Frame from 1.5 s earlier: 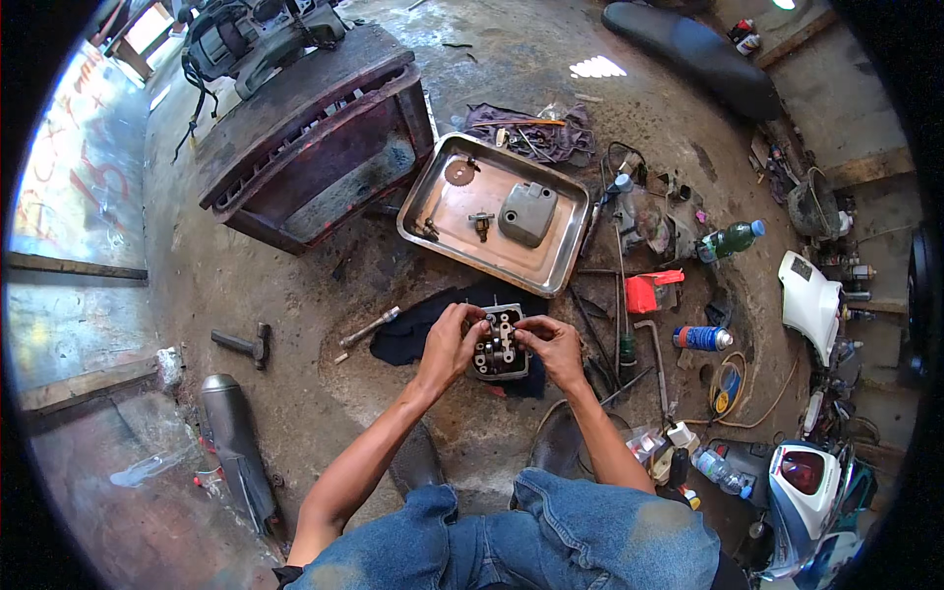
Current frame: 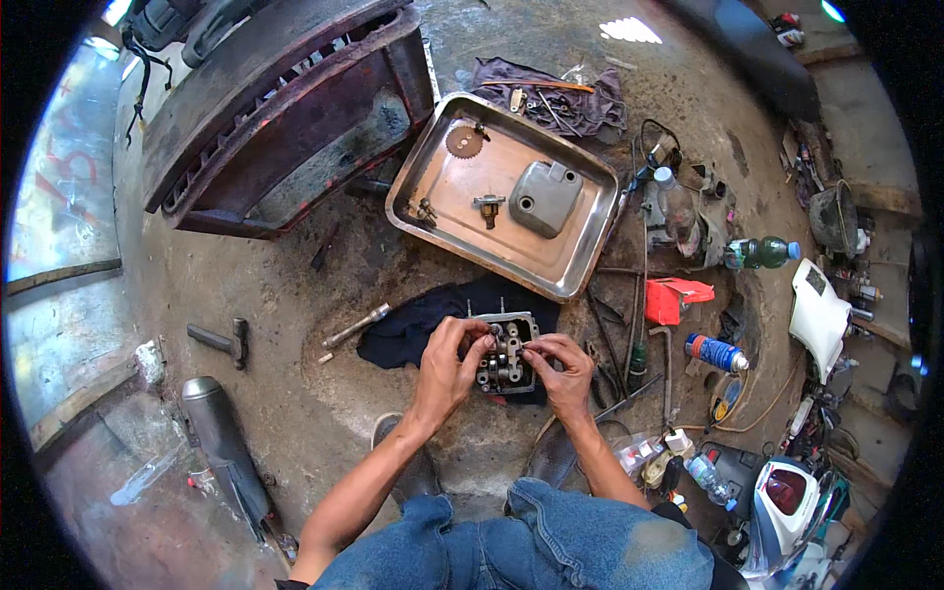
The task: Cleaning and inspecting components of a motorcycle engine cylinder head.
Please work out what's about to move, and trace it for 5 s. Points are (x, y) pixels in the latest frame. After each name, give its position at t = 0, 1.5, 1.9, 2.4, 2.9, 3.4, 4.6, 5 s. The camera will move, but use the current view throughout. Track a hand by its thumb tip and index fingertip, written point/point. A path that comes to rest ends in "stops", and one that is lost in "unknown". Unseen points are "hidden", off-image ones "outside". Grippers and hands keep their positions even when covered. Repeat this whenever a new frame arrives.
thin metal feeler blade: (515, 348) (515, 351) (544, 371) (577, 393) (571, 390) (567, 389) (557, 384) (555, 384)
left hand: (488, 341)/(481, 329) (489, 343)/(480, 331) (488, 335)/(477, 321) (493, 324)/(482, 316) (490, 323)/(481, 315) (489, 321)/(480, 313) stops
right hand: (529, 354)/(532, 346) (525, 360)/(527, 348) (549, 351)/(552, 342) (571, 396)/(574, 384) (566, 394)/(567, 381) (565, 392)/(566, 378) (555, 391)/(554, 376) (552, 389)/(552, 374)

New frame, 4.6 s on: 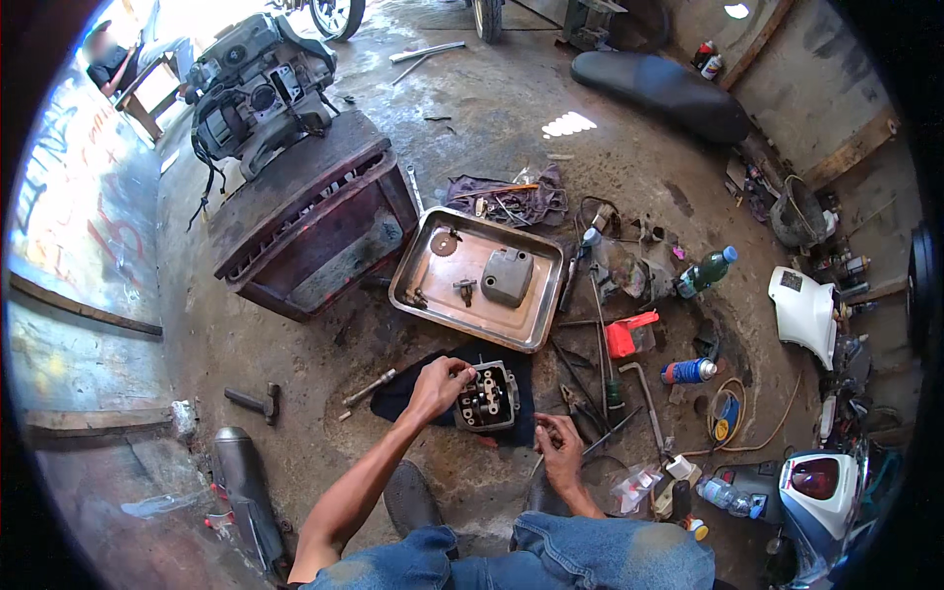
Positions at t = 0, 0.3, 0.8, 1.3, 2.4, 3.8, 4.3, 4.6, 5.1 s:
dark navy cloth: (401, 388) (401, 388) (401, 388) (401, 388) (401, 388) (401, 388) (401, 388) (401, 388) (433, 384)
left hand: (472, 374)/(465, 371) (472, 372)/(465, 370) (472, 373)/(465, 370) (453, 385)/(444, 373) (485, 436)/(484, 422) (475, 417)/(456, 384) (466, 411)/(457, 381) (466, 410)/(452, 379) (420, 400)/(405, 389)
right hand: (539, 430)/(537, 419) (536, 429)/(535, 418) (532, 427)/(529, 421) (527, 407)/(526, 394) (506, 401)/(506, 389) (475, 371)/(483, 365) (475, 373)/(482, 367) (475, 372)/(482, 366) (503, 386)/(518, 374)

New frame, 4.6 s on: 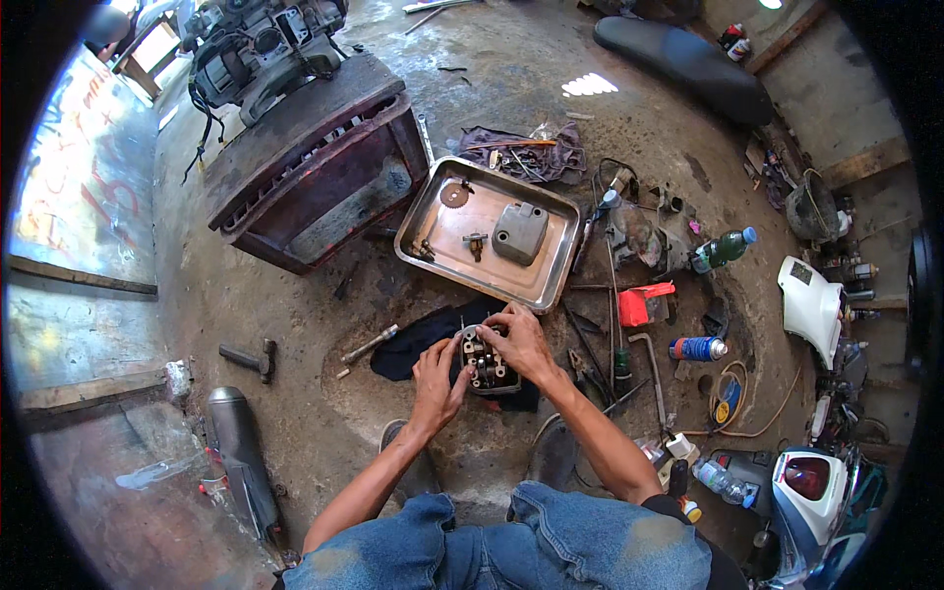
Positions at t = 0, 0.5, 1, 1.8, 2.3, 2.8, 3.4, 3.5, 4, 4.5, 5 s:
metal engine cylinder head: (488, 361) (487, 358) (486, 360) (621, 160) (625, 209) (548, 253) (538, 305) (543, 305) (593, 309) (545, 298) (632, 291)
dark navy cloth: (422, 335) (436, 343) (459, 342) hidden hidden hidden hidden hidden hidden outside hidden
left hand: (471, 370)/(458, 337) (423, 357)/(407, 345) (452, 357)/(454, 362) (455, 193)/(478, 174) (557, 296)/(576, 224) (427, 303)/(427, 250) (305, 294)/(309, 241) (247, 300)/(247, 243) (485, 396)/(518, 371) (357, 278)/(356, 202) (464, 383)/(484, 267)
right hand: (482, 331)/(489, 325) (510, 347)/(525, 335) (502, 345)/(524, 338) (699, 115)/(675, 100) (707, 249)/(718, 174) (669, 234)/(666, 189) (636, 295)/(661, 221) (678, 298)/(679, 218) (610, 335)/(686, 238) (680, 288)/(686, 214) (730, 321)/(727, 227)

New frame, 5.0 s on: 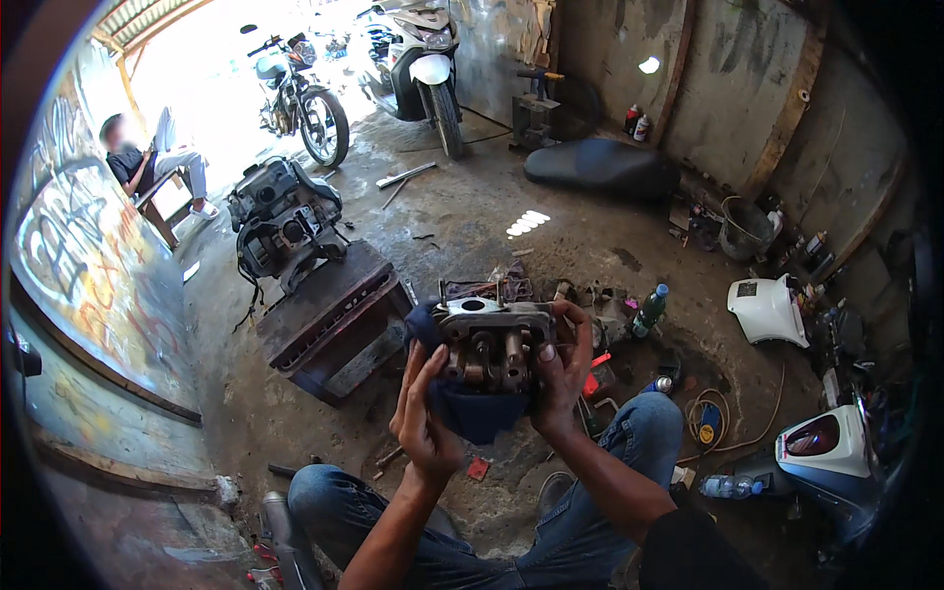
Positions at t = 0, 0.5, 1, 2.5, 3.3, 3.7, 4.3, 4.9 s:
metal engine cylinder head: (494, 348) (496, 351) (477, 357) (481, 328) (458, 357) (427, 359) (408, 365) (412, 375)
dark navy cloth: (472, 406) (471, 406) (456, 410) (482, 398) (422, 392) (355, 361) (472, 408) (500, 429)
left hand: (433, 390)/(433, 350) (431, 402)/(428, 374) (423, 410)/(425, 396) (485, 403)/(464, 373) (430, 380)/(401, 353) (379, 375)/(413, 344) (428, 395)/(429, 366) (394, 400)/(418, 372)
right hand: (540, 345)/(558, 305) (532, 367)/(564, 306) (505, 362)/(540, 311) (526, 310)/(550, 295) (440, 372)/(485, 320) (477, 405)/(501, 358) (484, 417)/(490, 429) (521, 442)/(549, 462)

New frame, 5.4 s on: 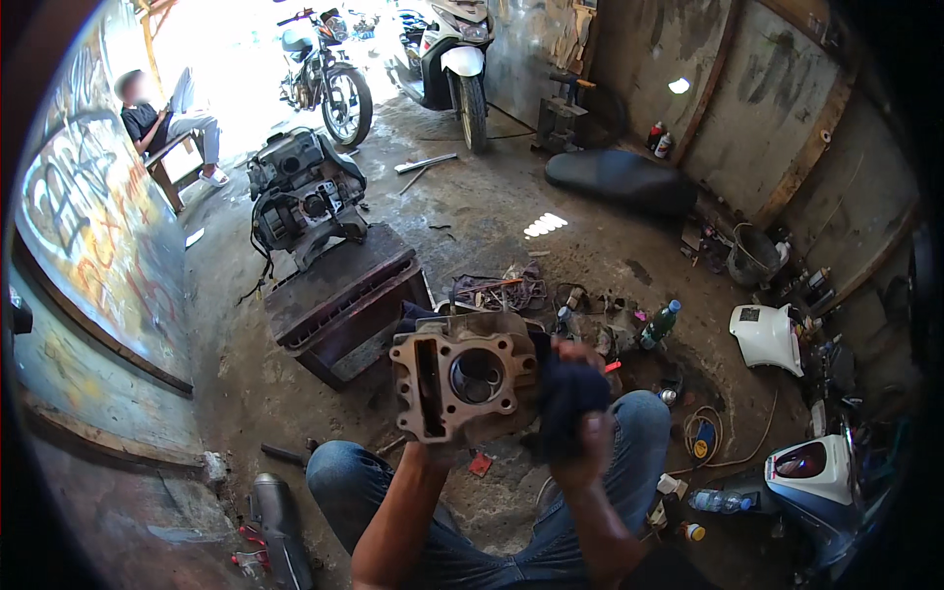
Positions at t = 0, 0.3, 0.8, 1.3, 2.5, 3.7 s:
metal engine cylinder head: (465, 379) (487, 392) (529, 381) (570, 366) (464, 353) (489, 373)
dark navy cloth: (568, 401) (564, 353) (452, 373) (470, 357) (473, 391) (554, 298)
left hand: (430, 386)/(464, 366) (436, 375)/(461, 360) (439, 363)/(449, 340) (382, 375)/(345, 318) (422, 366)/(447, 356) (427, 351)/(478, 332)
right hand: (592, 405)/(565, 390) (541, 386)/(519, 370) (573, 375)/(535, 355) (625, 357)/(590, 331) (480, 436)/(474, 387) (570, 332)/(552, 326)

